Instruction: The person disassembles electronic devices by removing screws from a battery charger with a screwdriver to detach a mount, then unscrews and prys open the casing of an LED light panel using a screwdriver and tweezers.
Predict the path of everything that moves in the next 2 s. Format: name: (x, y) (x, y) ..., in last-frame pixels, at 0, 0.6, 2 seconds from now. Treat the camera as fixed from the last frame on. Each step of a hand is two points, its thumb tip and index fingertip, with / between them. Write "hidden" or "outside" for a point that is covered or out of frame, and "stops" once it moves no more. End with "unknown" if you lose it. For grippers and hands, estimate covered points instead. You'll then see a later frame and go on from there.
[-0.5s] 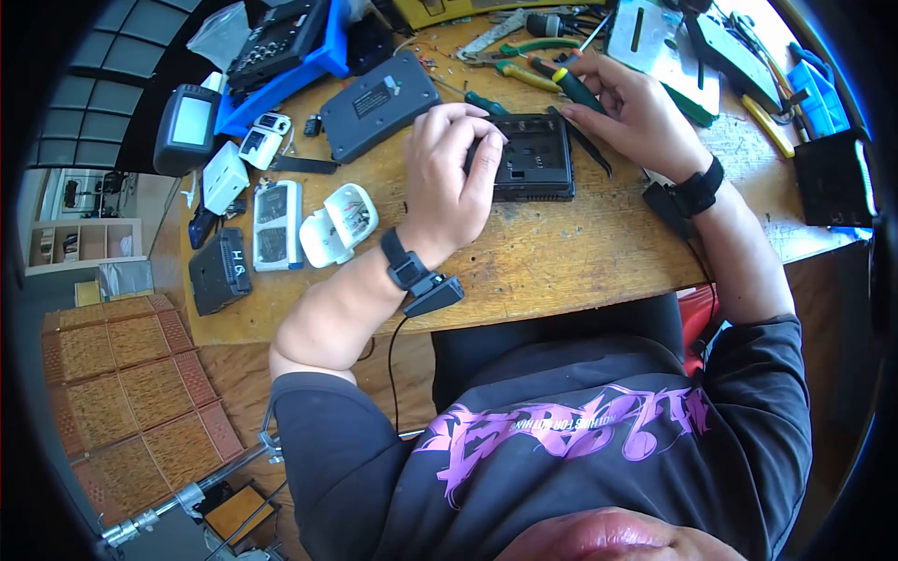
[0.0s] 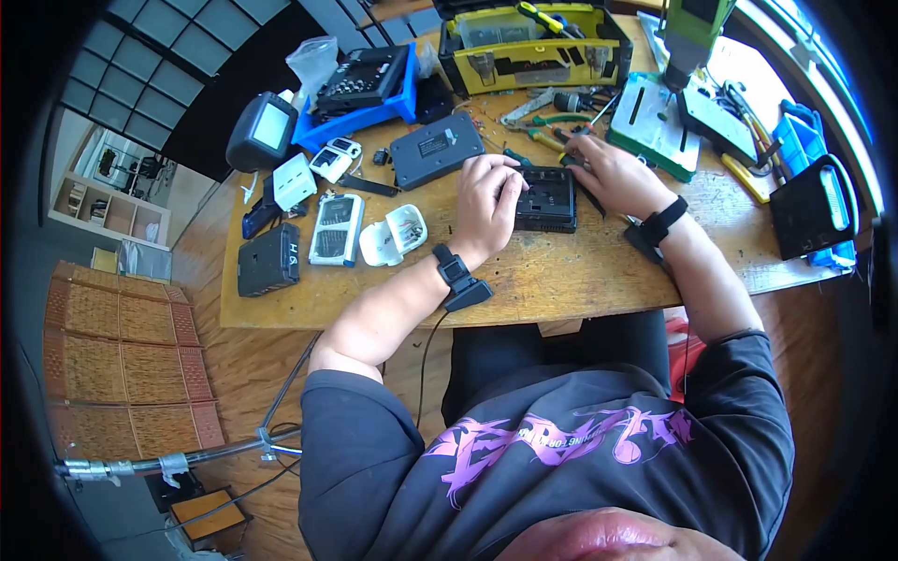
green-handled screwdriver with yellow cap: (582, 164) (579, 174) (587, 183)
left hand: (519, 176)/(519, 187) (507, 177)/(509, 180) (507, 171)/(512, 170)
right hand: (576, 169)/(577, 147) (581, 190)/(584, 171) (712, 379)/(726, 379)

